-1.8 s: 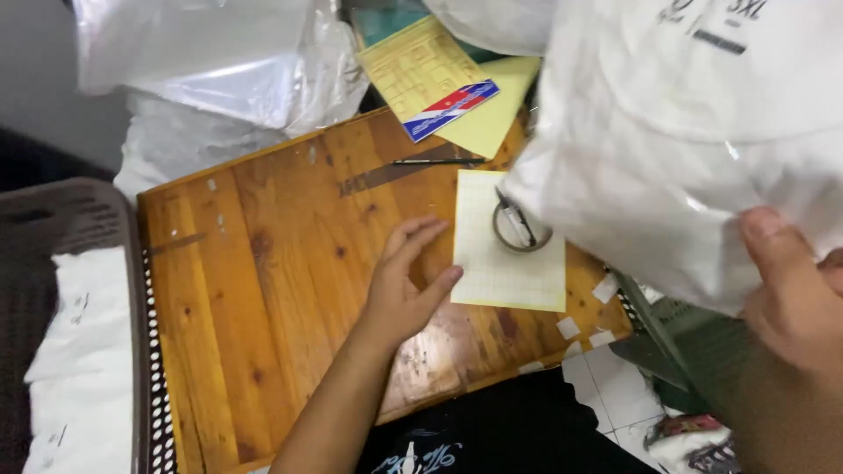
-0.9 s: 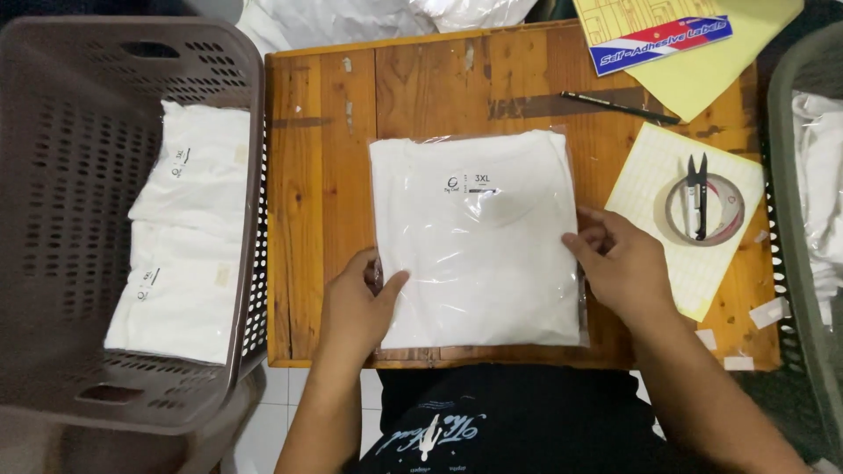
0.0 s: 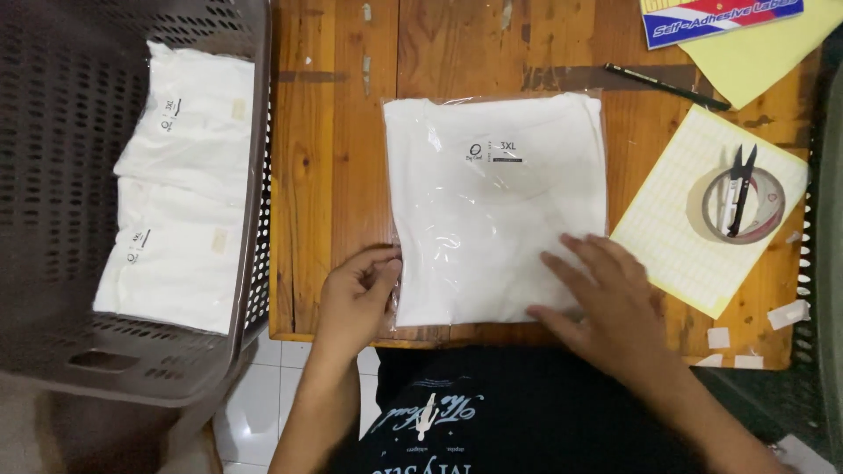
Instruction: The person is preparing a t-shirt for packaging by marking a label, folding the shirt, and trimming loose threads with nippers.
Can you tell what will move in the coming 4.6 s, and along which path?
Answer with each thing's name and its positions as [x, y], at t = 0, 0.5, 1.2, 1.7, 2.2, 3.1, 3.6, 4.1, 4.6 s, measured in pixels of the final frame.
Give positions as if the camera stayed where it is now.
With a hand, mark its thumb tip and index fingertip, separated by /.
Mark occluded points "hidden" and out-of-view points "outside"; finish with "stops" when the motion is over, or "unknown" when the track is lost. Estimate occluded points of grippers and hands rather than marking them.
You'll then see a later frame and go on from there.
folded white 3XL t-shirt: [497, 211] [493, 206] [472, 188] [468, 188] [472, 191] [462, 163] [453, 160] [448, 158] [442, 158]
clear plastic bag: [497, 213] [493, 207] [472, 191] [469, 190] [472, 193] [462, 165] [453, 163] [448, 161] [443, 162]
left hand: [397, 265]/[406, 253] [397, 264]/[398, 256] [395, 261]/[401, 248] [397, 271]/[408, 249] [410, 273]/[417, 258] [397, 247]/[385, 249] [406, 250]/[375, 245] [416, 242]/[390, 226] [419, 260]/[411, 252]
right hand: [535, 315]/[543, 256] [479, 323]/[463, 265] [415, 343]/[404, 263] [413, 320]/[402, 282] [429, 318]/[411, 275] [487, 245]/[469, 208] [465, 246]/[454, 208] [453, 232]/[449, 207] [445, 219]/[442, 198]

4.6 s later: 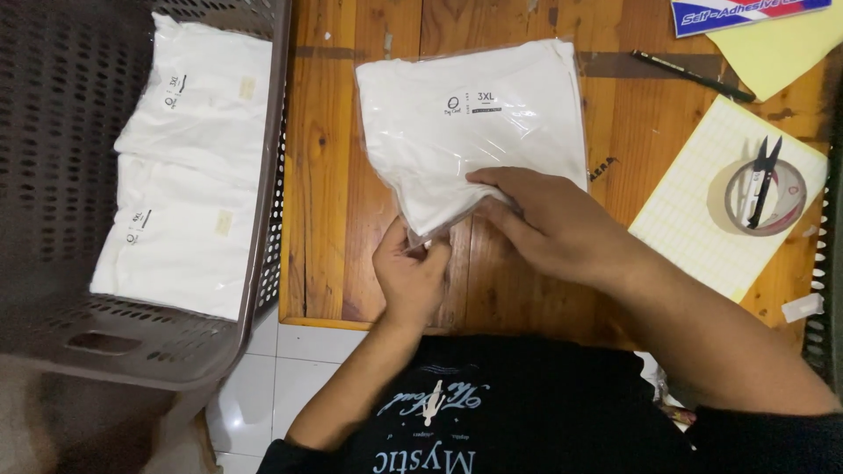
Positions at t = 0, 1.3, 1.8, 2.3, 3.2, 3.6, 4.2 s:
folded white 3XL t-shirt: [477, 134] [482, 137] [482, 136] [473, 137] [463, 125] stops
left hand: [442, 243]/[435, 233] [473, 227]/[461, 220] [470, 252]/[466, 251] [477, 231]/[441, 208] [469, 218]/[443, 199] [440, 216]/[438, 216] [481, 217]/[462, 193]
right hand: [487, 194]/[478, 175] [489, 207]/[482, 180] [485, 238]/[483, 181] [560, 241]/[560, 222] [525, 207]/[526, 179] [532, 207]/[532, 176] [533, 202]/[531, 175]

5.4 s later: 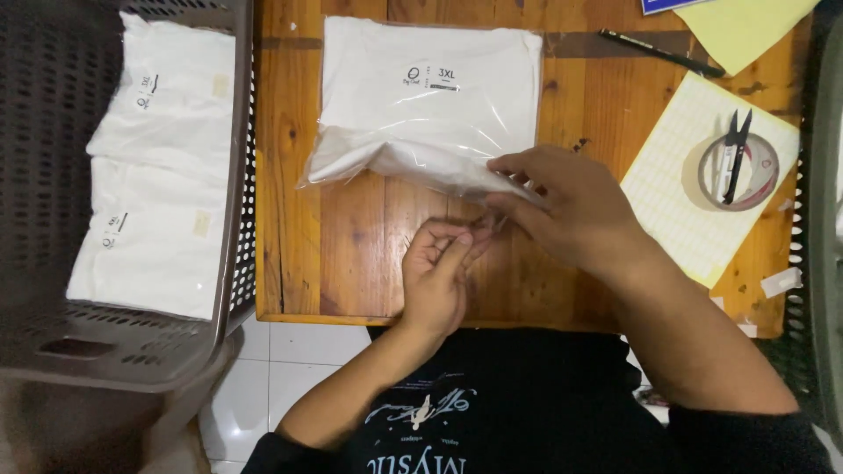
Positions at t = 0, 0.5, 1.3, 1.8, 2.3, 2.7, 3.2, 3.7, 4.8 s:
folded white 3XL t-shirt: [428, 112] [440, 121] [441, 123] [434, 121] [432, 127] [436, 129] [448, 127] [443, 126] [449, 137]
clear plastic bag: [428, 124] [441, 142] [446, 147] [444, 155] [445, 163] [451, 160] [459, 153] [455, 157] [459, 168]
left hand: [467, 233]/[465, 231] [519, 265]/[517, 257] [476, 430]/[504, 370] [381, 278]/[352, 239] [422, 319]/[373, 266] [464, 302]/[471, 303] [515, 279]/[521, 269] [527, 300]/[523, 299] [301, 62]/[302, 70]
right hand: [491, 197]/[494, 167] [550, 241]/[539, 219] [566, 181]/[562, 140] [581, 235]/[581, 198] [596, 248]/[599, 215] [624, 222]/[627, 215] [498, 319]/[490, 303] [475, 240]/[468, 203] [487, 235]/[478, 200]

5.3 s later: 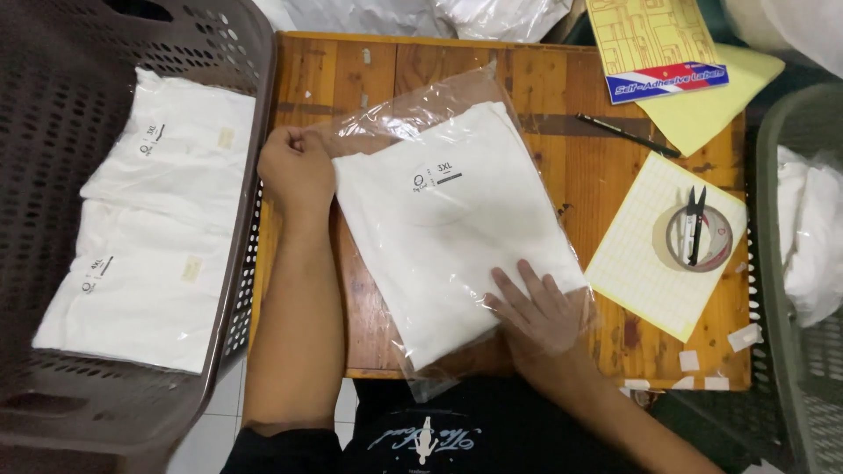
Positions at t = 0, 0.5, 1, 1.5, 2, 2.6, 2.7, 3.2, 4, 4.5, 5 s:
folded white 3XL t-shirt: [458, 232] [450, 199] [447, 186] [475, 239] [486, 279] [505, 319] [511, 333] [594, 333] [509, 349] [495, 342] [463, 275]
clear plastic bag: [450, 224] [438, 205] [437, 189] [435, 190] [445, 190] [442, 201] [442, 197] [450, 196] [450, 200] [458, 173] [457, 143]
left hand: [303, 138]/[312, 146] [385, 162]/[353, 124] [400, 171]/[368, 128] [399, 167]/[370, 126] [412, 169]/[385, 121] [436, 194]/[435, 151] [435, 195]/[436, 151] [449, 217]/[459, 187] [460, 299]/[473, 275] [474, 258]/[466, 202] [393, 276]/[325, 234]
right hand: [516, 322]/[486, 293] [511, 267]/[500, 236] [491, 278]/[477, 254] [531, 343]/[509, 319] [505, 390]/[490, 347] [567, 389]/[537, 375] [601, 414]/[567, 385] [714, 403]/[681, 374] [560, 360]/[586, 338] [541, 332]/[556, 316] [539, 233]/[546, 227]

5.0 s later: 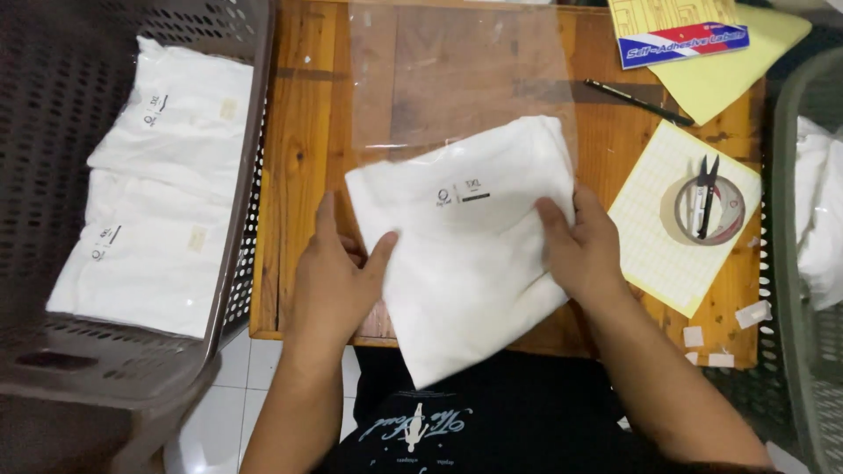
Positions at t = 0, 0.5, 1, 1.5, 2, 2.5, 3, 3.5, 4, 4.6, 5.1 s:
folded white 3XL t-shirt: [465, 244] [459, 243] [458, 243] [458, 243] [458, 243] [458, 243] [501, 239] [467, 201] [478, 186] stops
clear plastic bag: [461, 105] [497, 88] [492, 75] [717, 181] outside outside outside outside outside stops
left hand: [393, 238]/[325, 197] [394, 222]/[367, 176] [470, 286]/[468, 229] [485, 292]/[466, 230] [542, 318]/[553, 253] [542, 311]/[557, 253] [420, 214]/[398, 225] [378, 208]/[370, 205] [466, 218]/[452, 172] [518, 290]/[533, 247] [523, 294]/[547, 264]
right hand: [543, 199]/[551, 194] [626, 150]/[640, 147] [606, 84]/[599, 68] outside outside outside [591, 262]/[600, 229] [545, 188]/[551, 157] [711, 189]/[733, 172] [684, 192]/[755, 148] [681, 125]/[671, 120]

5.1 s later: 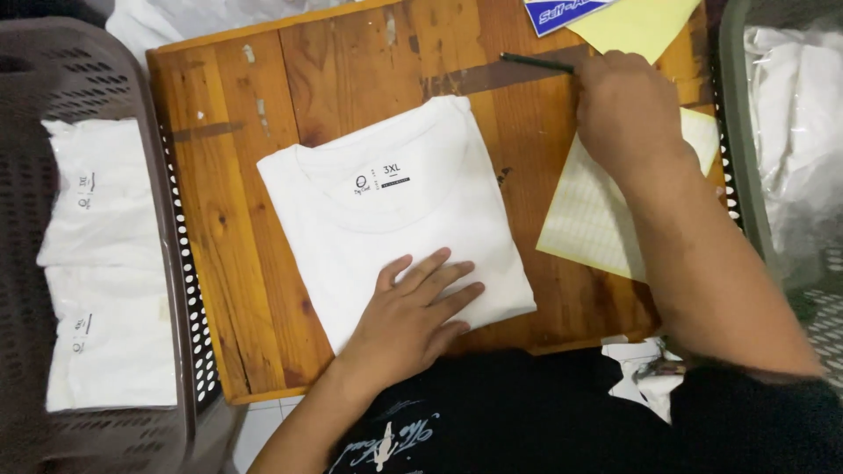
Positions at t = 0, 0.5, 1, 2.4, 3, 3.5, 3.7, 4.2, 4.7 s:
dark green pencil: [560, 66] [562, 70] [665, 136] [653, 259] [646, 262] [648, 262] [648, 262] [662, 269] [649, 269]
yellow sheet of white labels: [624, 195] [624, 195] [594, 183] [587, 156] stops
roll of clear tape: [654, 176] [642, 178] [629, 179] [638, 147] stops
black thread nippers: [650, 161] [641, 162] [631, 162] [644, 132] stops
left hand: [463, 322]/[479, 288] [568, 322]/[577, 258] [543, 252]/[523, 203] [551, 245]/[577, 222] stops
right hand: [603, 93]/[593, 88] [590, 77]/[584, 71] [601, 209]/[680, 149] [581, 242]/[582, 243] [576, 246]/[575, 245] [574, 251]/[574, 248] [575, 245]/[574, 243] [585, 247]/[589, 244] [577, 248]/[580, 243]

